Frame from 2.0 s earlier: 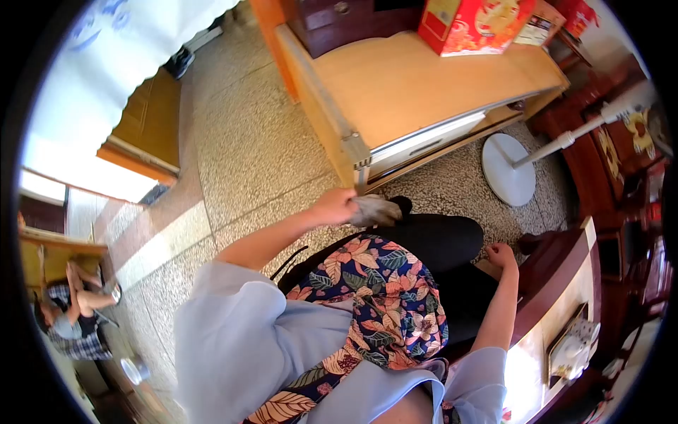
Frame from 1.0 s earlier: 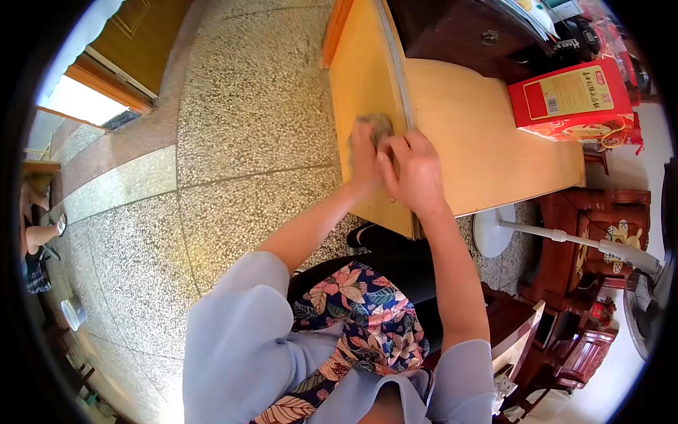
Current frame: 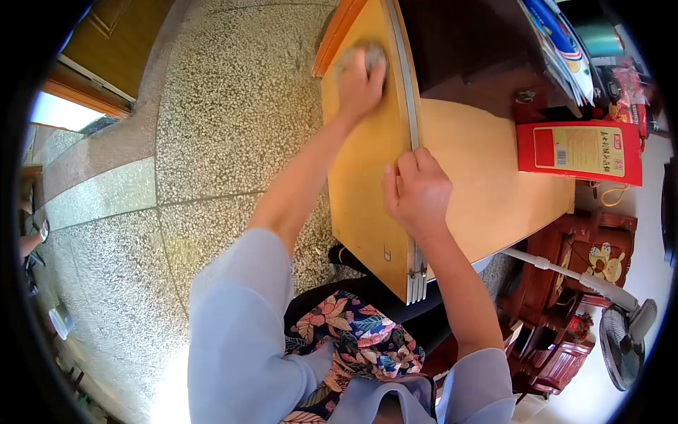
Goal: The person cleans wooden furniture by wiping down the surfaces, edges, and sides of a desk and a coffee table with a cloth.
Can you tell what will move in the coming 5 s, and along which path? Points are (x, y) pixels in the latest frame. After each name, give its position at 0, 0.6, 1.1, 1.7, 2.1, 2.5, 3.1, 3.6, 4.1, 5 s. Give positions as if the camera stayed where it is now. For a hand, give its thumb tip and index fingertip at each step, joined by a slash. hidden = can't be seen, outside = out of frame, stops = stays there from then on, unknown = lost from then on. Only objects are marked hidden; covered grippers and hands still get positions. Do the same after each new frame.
grey cleaning cloth: (363, 60) (389, 116) (388, 136) (388, 119) (387, 115) (386, 112) (385, 107) (357, 192) (338, 204) (370, 240)
left hand: (383, 62)/(371, 59) (409, 133)/(389, 117) (408, 146)/(382, 126) (413, 128)/(381, 114) (409, 166)/(419, 123) (406, 145)/(402, 112) (411, 118)/(386, 102) (410, 200)/(390, 181) (345, 200)/(357, 191) (343, 216)/(350, 204)
right hand: (393, 167)/(404, 170) (405, 182)/(419, 167) (402, 257)/(434, 226) (424, 275)/(433, 234) (434, 248)/(441, 225) (425, 267)/(440, 244) (414, 268)/(434, 247) (402, 261)/(426, 236) (369, 270)/(393, 256) (371, 257)/(394, 255)

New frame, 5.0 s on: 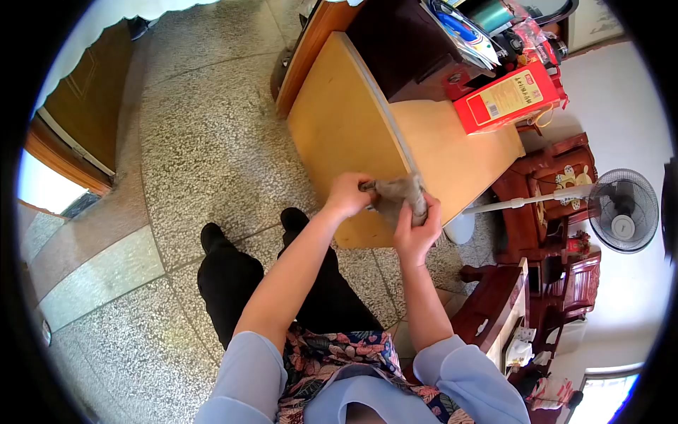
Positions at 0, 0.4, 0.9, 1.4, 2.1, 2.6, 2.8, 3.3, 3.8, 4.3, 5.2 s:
grey cleaning cloth: (398, 198) (398, 138) (410, 53) (408, 25) (378, 48) (428, 33) (411, 83) (458, 93) (401, 87) (484, 69) (421, 109)
left hand: (371, 194)/(370, 186) (387, 156)/(388, 138) (398, 151)/(390, 133) (402, 153)/(396, 141) (382, 151)/(376, 147) (379, 163)/(375, 163) (378, 164)/(373, 163) (389, 179)/(386, 176) (388, 190)/(382, 188) (384, 190)/(376, 188) (396, 189)/(391, 181)
right hand: (407, 202)/(420, 194) (399, 152)/(408, 132) (414, 69)/(409, 57) (408, 41)/(405, 27) (373, 67)/(371, 63) (428, 50)/(426, 39) (406, 103)/(401, 99) (477, 81)/(477, 75) (416, 101)/(421, 79) (472, 73)/(486, 66) (437, 113)/(441, 100)

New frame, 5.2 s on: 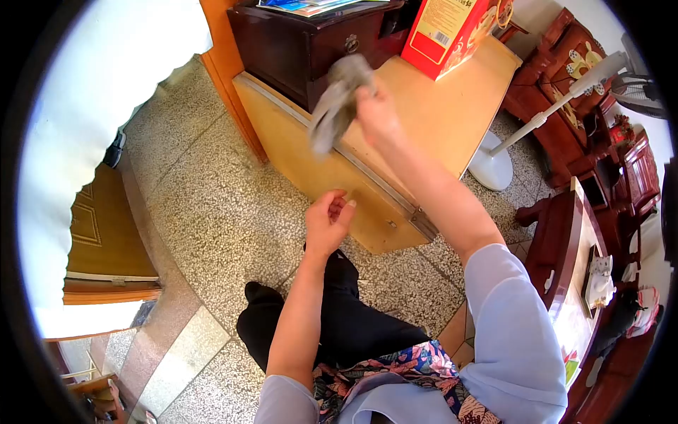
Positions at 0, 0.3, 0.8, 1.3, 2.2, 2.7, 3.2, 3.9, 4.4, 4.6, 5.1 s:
grey cleaning cloth: (337, 101) (336, 83) (344, 65) (393, 79) (282, 142) (359, 133) (361, 192) (262, 116) (345, 174) (407, 251) (405, 282)
left hand: (352, 203)/(347, 195) (348, 203)/(342, 195) (351, 206)/(345, 198) (355, 206)/(349, 199) (355, 207)/(349, 206) (342, 211)/(336, 209) (337, 206)/(332, 202) (310, 180)/(313, 176) (292, 195)/(295, 195) (298, 205)/(300, 205) (404, 261)/(400, 263)
right hand: (357, 93)/(354, 75) (335, 77)/(354, 57) (347, 63)/(355, 46) (405, 63)/(406, 49) (295, 142)/(283, 136) (366, 104)/(359, 95) (377, 216)/(364, 193) (269, 124)/(254, 115) (351, 209)/(343, 201) (418, 279)/(412, 273) (422, 276)/(411, 266)

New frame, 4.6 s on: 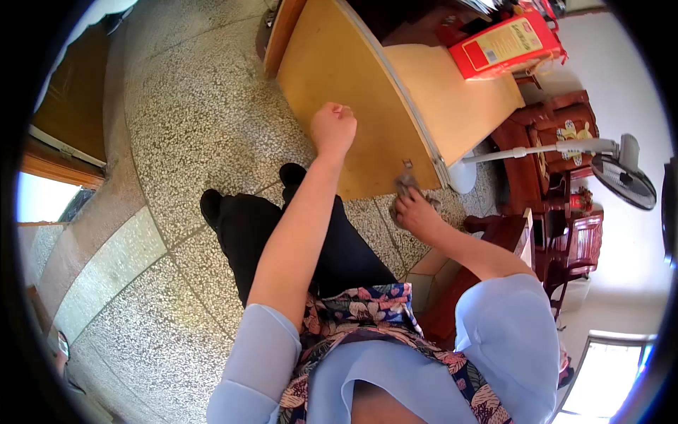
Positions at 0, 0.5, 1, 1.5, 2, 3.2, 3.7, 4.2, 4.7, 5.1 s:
grey cleaning cloth: (407, 195) (415, 214) (421, 213) (432, 169) (425, 168) (416, 164) (438, 227) (445, 240) (449, 225) (445, 229)
left hand: (347, 109)/(343, 111) (423, 194)/(411, 198) (413, 197)/(409, 189) (417, 155)/(409, 147) (416, 167)/(409, 160) (409, 168)/(403, 160) (424, 219)/(425, 212) (438, 240)/(444, 222) (425, 223)/(430, 211) (436, 211)/(443, 204)
right hand: (410, 223)/(404, 217) (438, 210)/(424, 202) (431, 216)/(433, 214) (429, 175)/(452, 167) (433, 178)/(449, 173) (420, 172)/(446, 171) (442, 223)/(443, 224) (456, 230)/(454, 226) (472, 224)/(468, 220) (462, 224)/(454, 217)

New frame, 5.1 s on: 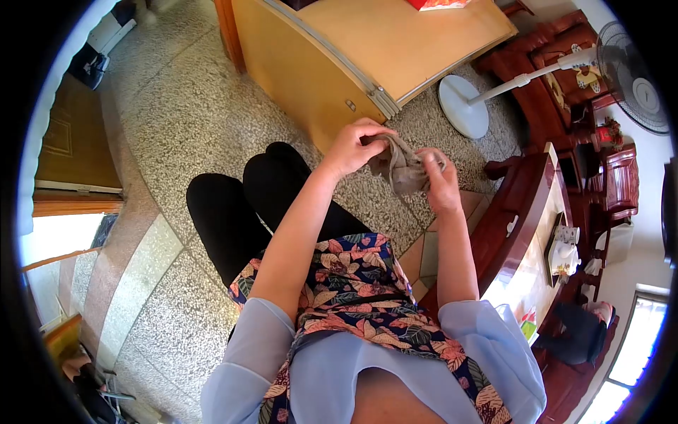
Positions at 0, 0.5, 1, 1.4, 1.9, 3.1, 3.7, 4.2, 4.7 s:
grey cleaning cloth: (404, 166) (394, 99) (337, 62) (371, 87) (369, 90) outside (258, 6) (345, 82) (233, 76)
left hand: (384, 147)/(392, 137) (371, 117)/(378, 108) (338, 86)/(345, 76) (362, 101)/(371, 96) (363, 104)/(366, 100) (313, 84)/(335, 83) (301, 80)/(318, 76) (292, 93)/(303, 96) (216, 82)/(220, 73)
right hand: (424, 157)/(417, 151) (407, 82)/(407, 79) (321, 41)/(324, 32) (358, 72)/(359, 58) (362, 78)/(361, 62) outside (250, 1)/outside (346, 77)/(346, 63) (242, 54)/(233, 48)

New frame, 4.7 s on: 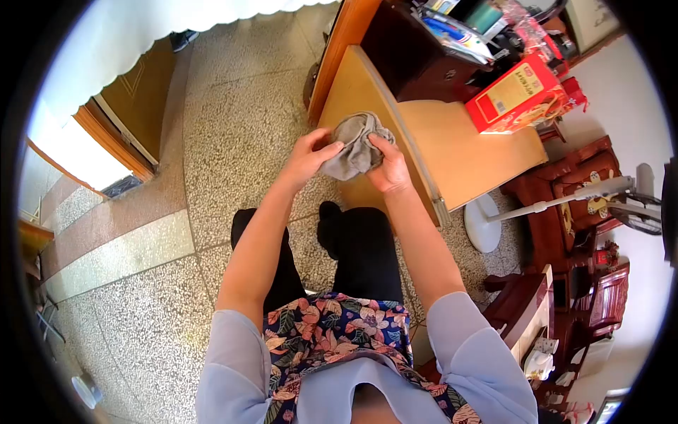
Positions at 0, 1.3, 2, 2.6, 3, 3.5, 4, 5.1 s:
grey cleaning cloth: (356, 145) (335, 136) (346, 129) (350, 90) (353, 70) (345, 62) (320, 119) (349, 133)
left hand: (343, 143)/(344, 135) (329, 131)/(334, 139) (357, 125)/(355, 125) (358, 89)/(352, 83) (365, 74)/(355, 65) (359, 65)/(350, 56) (323, 117)/(321, 121) (360, 143)/(350, 130)
right hand: (373, 133)/(364, 122) (336, 140)/(334, 140) (365, 121)/(359, 129) (368, 105)/(359, 107) (375, 100)/(369, 105) (385, 100)/(368, 103) (371, 109)/(353, 113) (357, 110)/(343, 116)

